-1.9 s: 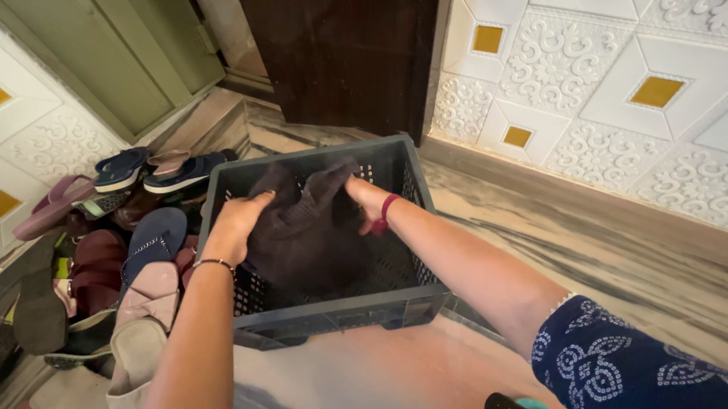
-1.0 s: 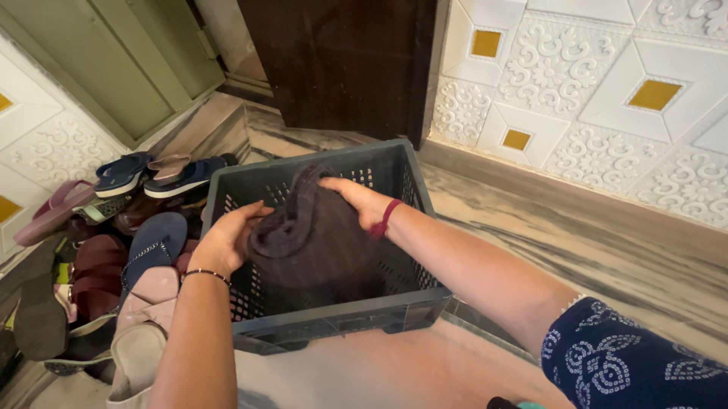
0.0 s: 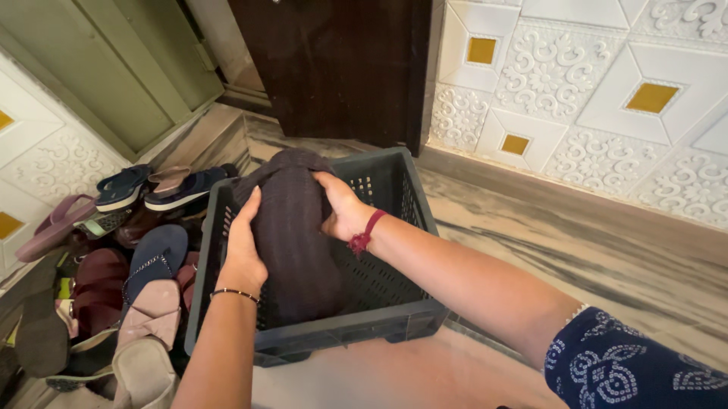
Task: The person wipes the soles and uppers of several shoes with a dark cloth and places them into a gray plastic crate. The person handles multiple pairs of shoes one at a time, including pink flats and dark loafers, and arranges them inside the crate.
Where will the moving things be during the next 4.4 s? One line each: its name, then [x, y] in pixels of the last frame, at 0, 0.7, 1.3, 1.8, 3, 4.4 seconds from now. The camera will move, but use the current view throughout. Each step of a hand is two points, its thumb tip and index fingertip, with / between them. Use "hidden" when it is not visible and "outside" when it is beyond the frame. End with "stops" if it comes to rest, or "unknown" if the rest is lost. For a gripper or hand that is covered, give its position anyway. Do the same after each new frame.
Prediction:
dark cloth: [291, 229] [280, 230] [286, 223] [302, 217] [277, 206] [248, 250]
gray plastic crate: [321, 257] [321, 257] [321, 257] [321, 257] [325, 255] [335, 244]
left hand: [257, 188]/[281, 193] [239, 185]/[258, 186] [250, 179]/[269, 181] [265, 173]/[280, 187] [203, 212]/[207, 211] [209, 233]/[225, 234]
right hand: [314, 173]/[292, 184] [309, 186]/[327, 189] [307, 161]/[284, 172] [310, 172]/[296, 181] [270, 188]/[285, 168] [267, 260]/[245, 235]

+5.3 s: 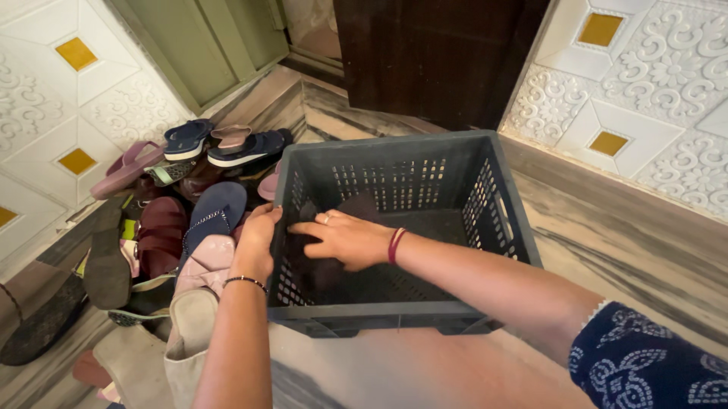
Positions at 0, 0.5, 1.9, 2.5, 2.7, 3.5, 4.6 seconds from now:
dark cloth: [336, 233] [353, 202] [316, 269] [334, 253] [335, 248] [326, 224] [454, 140]
gray plastic crate: [398, 233] [401, 233] [395, 232] [395, 235] [389, 235] [396, 240] [384, 246]
left hand: [279, 207]/[283, 202] [279, 208]/[284, 204] [277, 211]/[280, 206] [278, 209]/[283, 206] [277, 208]/[283, 206] [269, 190]/[265, 206] [285, 202]/[268, 176]
right hand: [342, 261]/[316, 254] [329, 234]/[297, 226] [336, 274]/[301, 262] [330, 272]/[298, 266] [346, 254]/[321, 247] [337, 223]/[313, 212] [423, 151]/[407, 136]

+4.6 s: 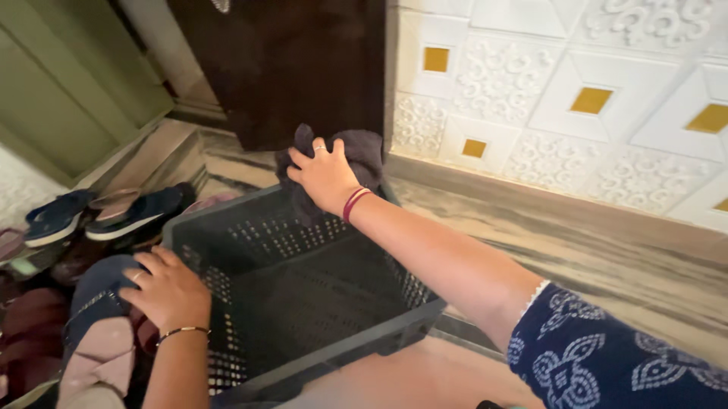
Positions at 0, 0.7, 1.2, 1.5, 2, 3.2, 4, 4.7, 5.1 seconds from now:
dark cloth: [341, 165] [410, 205] [408, 262] [356, 307] [292, 326] [308, 257] [290, 281] [332, 260] [312, 291]
gray plastic crate: [301, 284] [301, 272] [313, 267] [314, 264] [306, 271] [309, 253] [306, 252] stops
left hand: [180, 268]/[151, 246] [348, 285]/[334, 271] [347, 277]/[344, 263] [306, 262]/[309, 258] [194, 302]/[190, 303] [241, 253]/[235, 240] [242, 249]/[241, 251] [237, 249]/[233, 253] [243, 246]/[239, 249]
right hand: [314, 182]/[294, 170] [368, 239]/[367, 229] [374, 304]/[368, 299] [314, 306]/[304, 301] [315, 338]/[291, 311] [305, 270]/[287, 261] [290, 301]/[281, 314] [343, 272]/[340, 259] [304, 323]/[304, 315]

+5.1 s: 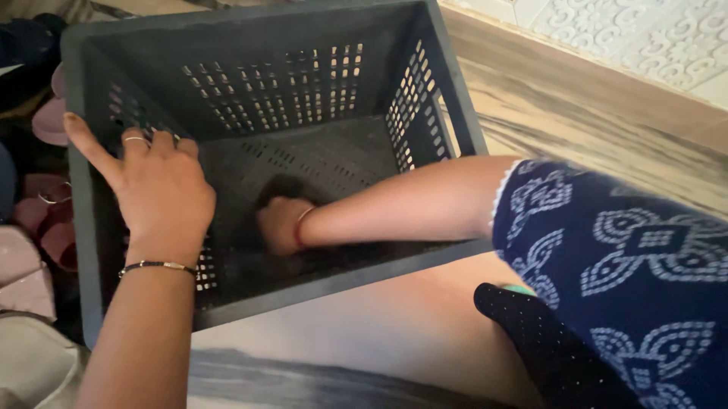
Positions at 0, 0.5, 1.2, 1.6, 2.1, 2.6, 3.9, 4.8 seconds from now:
dark cloth: [284, 204] [299, 210] [347, 114] [372, 128] [303, 244] [347, 252] [288, 174] [279, 173]
gray plastic crate: [273, 165] [277, 166] [285, 169] [288, 175] [287, 178] [293, 184] [310, 189] [313, 247]
left hand: [178, 164]/[173, 168] [181, 167]/[178, 165] [176, 188]/[174, 179] [167, 186]/[158, 169] [174, 180]/[170, 168] [162, 187]/[161, 177] [145, 207]/[154, 170] [392, 331]/[355, 297]
right hand: [281, 244]/[278, 233] [305, 260]/[292, 260] [336, 168]/[331, 153] [371, 198]/[372, 189] [272, 260]/[274, 259] [355, 244]/[355, 243] [277, 192]/[262, 185] [289, 171]/[240, 138]

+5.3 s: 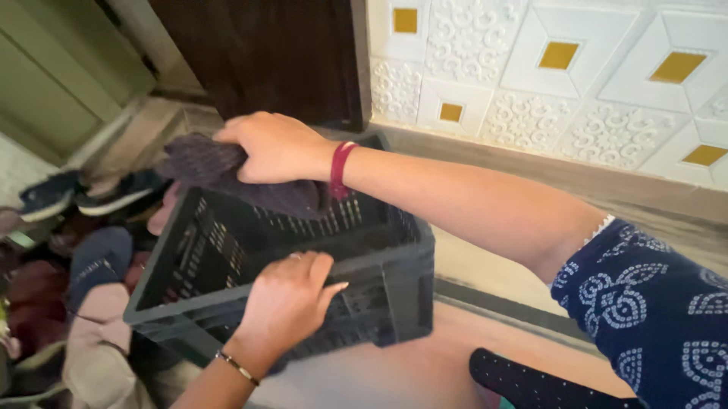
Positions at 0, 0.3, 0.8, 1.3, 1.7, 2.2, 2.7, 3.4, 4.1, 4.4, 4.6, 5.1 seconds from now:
dark cloth: [233, 176] [111, 79] outside [48, 157] [166, 108] [242, 101] [261, 115] [252, 194] [305, 322] stops
gray plastic crate: [290, 250] [293, 290] [322, 239] [309, 254] [268, 280] [301, 236] [295, 192] [300, 187] [292, 190] [289, 179] stops
left hand: [341, 288]/[321, 276] [316, 205]/[276, 191] [181, 185]/[201, 199] [212, 197]/[207, 199] [275, 175]/[225, 161] [368, 242]/[343, 231] [348, 233]/[334, 220] [203, 183]/[173, 165] [256, 223]/[256, 218] [276, 228]/[270, 227] [273, 226]/[269, 225] [258, 225]/[251, 216]
right hand: [248, 172]/[217, 141] [154, 84]/[96, 47] [84, 125]/outside [131, 142]/[46, 143] [164, 106]/[114, 100] [248, 94]/[213, 93] [262, 108]/[239, 110] [227, 173]/[208, 136] [256, 225]/[267, 208] [285, 233]/[288, 226] [287, 228]/[288, 224] [261, 228]/[265, 222]

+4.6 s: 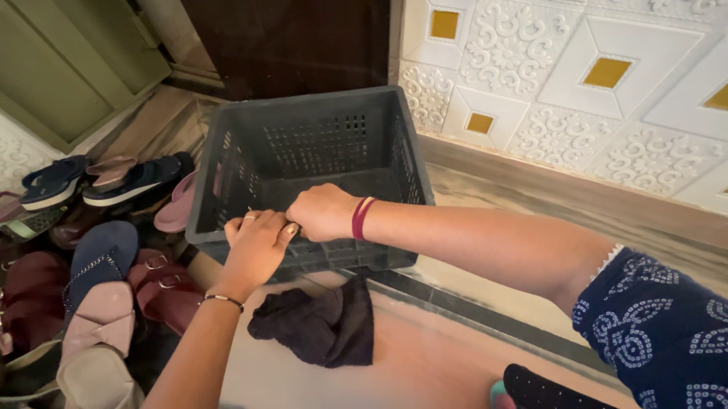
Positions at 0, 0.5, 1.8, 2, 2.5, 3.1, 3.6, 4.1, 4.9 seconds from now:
gray plastic crate: [309, 182] [314, 182] [323, 168] stops
maroon buckled sandal: [165, 287] [165, 287] [165, 287] [141, 307] [117, 318] [132, 312] [145, 298] [177, 311] [217, 324]
left hand: [293, 228]/[288, 227] [279, 226]/[272, 217] [172, 284]/[161, 263] [160, 281]/[154, 263] [100, 288]/[109, 273] [125, 313]/[123, 300] [169, 305]/[159, 285] [168, 303]/[165, 292] [212, 297]/[219, 286]
right hand: [306, 230]/[307, 226] [283, 229]/[285, 223] [190, 280]/[167, 276] [182, 276]/[156, 273] [147, 270]/[120, 272] [152, 291]/[122, 299] [192, 294]/[156, 277] [211, 288]/[184, 276] [241, 277]/[226, 271]

